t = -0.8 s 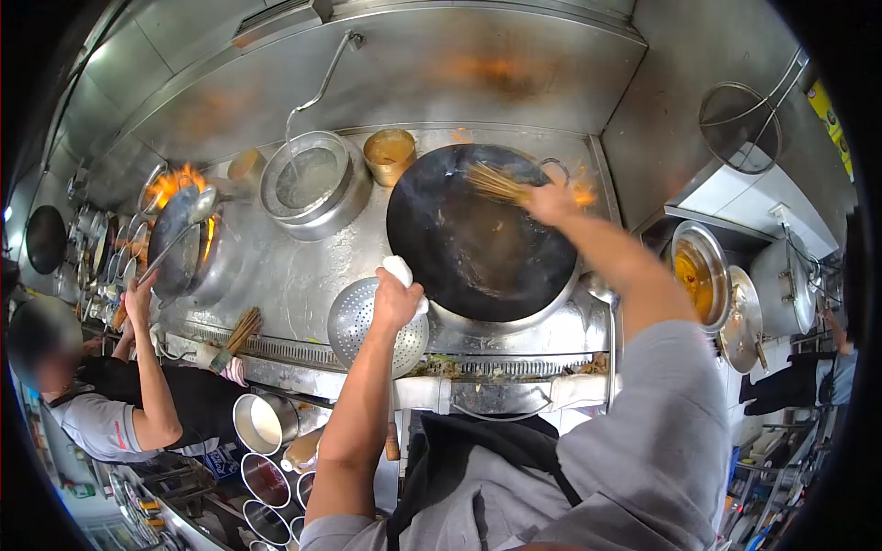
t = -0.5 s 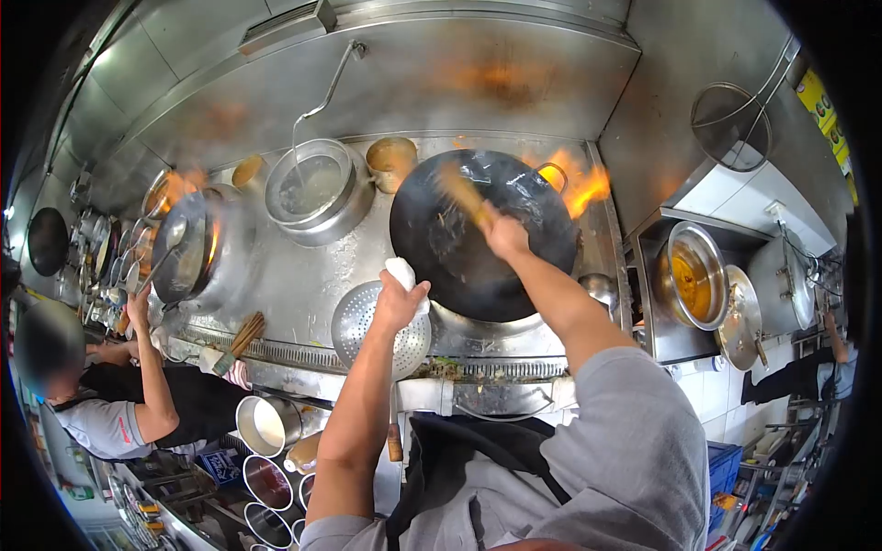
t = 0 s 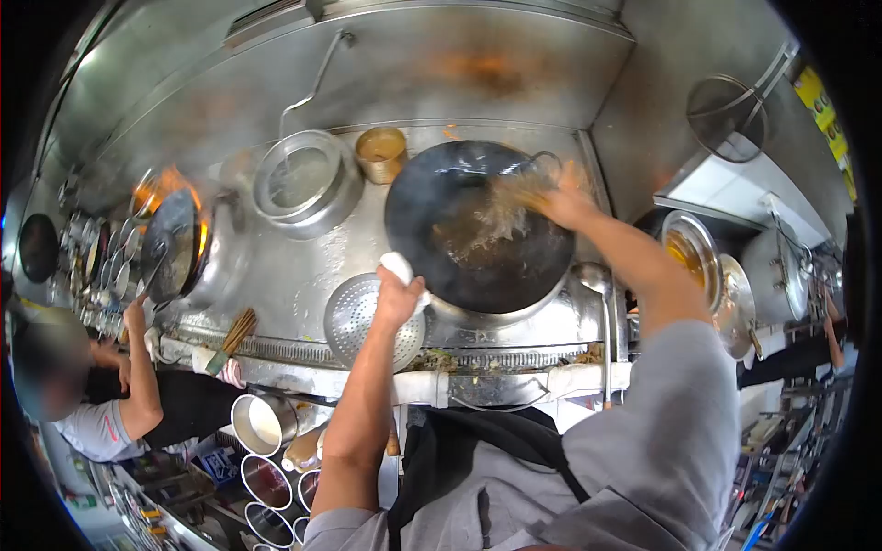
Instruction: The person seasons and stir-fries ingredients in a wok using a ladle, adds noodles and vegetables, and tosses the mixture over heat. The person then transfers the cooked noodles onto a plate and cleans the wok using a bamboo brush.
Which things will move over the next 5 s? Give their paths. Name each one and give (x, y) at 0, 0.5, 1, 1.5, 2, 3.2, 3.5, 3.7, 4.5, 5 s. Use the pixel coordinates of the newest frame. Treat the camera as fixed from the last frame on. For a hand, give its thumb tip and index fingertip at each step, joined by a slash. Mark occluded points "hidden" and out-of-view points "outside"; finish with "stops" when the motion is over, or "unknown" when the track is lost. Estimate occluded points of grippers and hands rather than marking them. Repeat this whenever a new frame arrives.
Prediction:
bamboo wok brush: (531, 197) (554, 203) (543, 238) (516, 269) (500, 254) (444, 210) (561, 239) (472, 204) (483, 290) (469, 264)
right hand: (529, 212)/(530, 206) (556, 220)/(560, 211) (557, 243)/(558, 235) (534, 275)/(532, 261) (518, 265)/(518, 250) (451, 230)/(458, 227) (553, 244)/(559, 240) (487, 223)/(496, 217) (500, 290)/(502, 286) (490, 277)/(495, 268)

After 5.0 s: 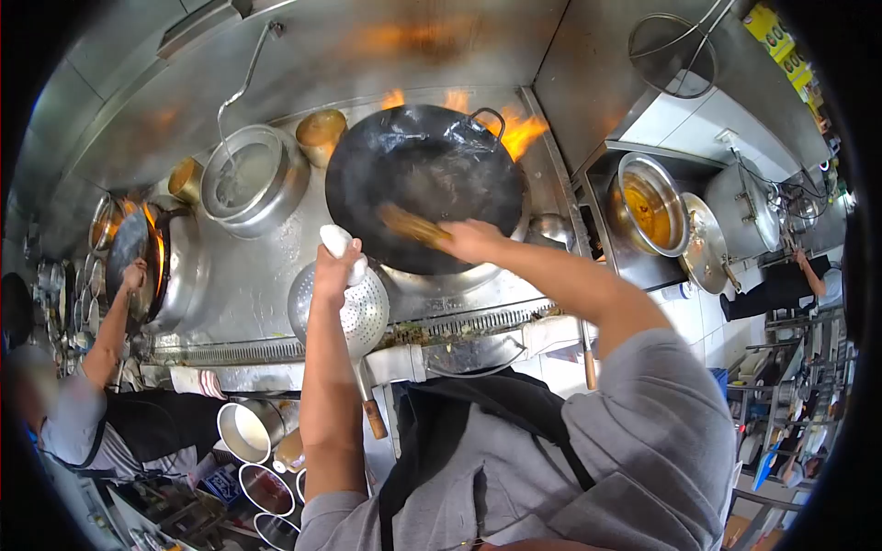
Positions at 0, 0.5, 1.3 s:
large black wok: (425, 189) (432, 186) (502, 206)
bamboo wok brush: (420, 230) (401, 211) (595, 240)
white folded cloth: (338, 242) (348, 243) (401, 218)
left hand: (364, 246)/(351, 242) (365, 254)/(361, 250) (425, 242)/(389, 222)
right hand: (444, 239)/(448, 230) (420, 215)/(425, 204) (609, 249)/(598, 239)

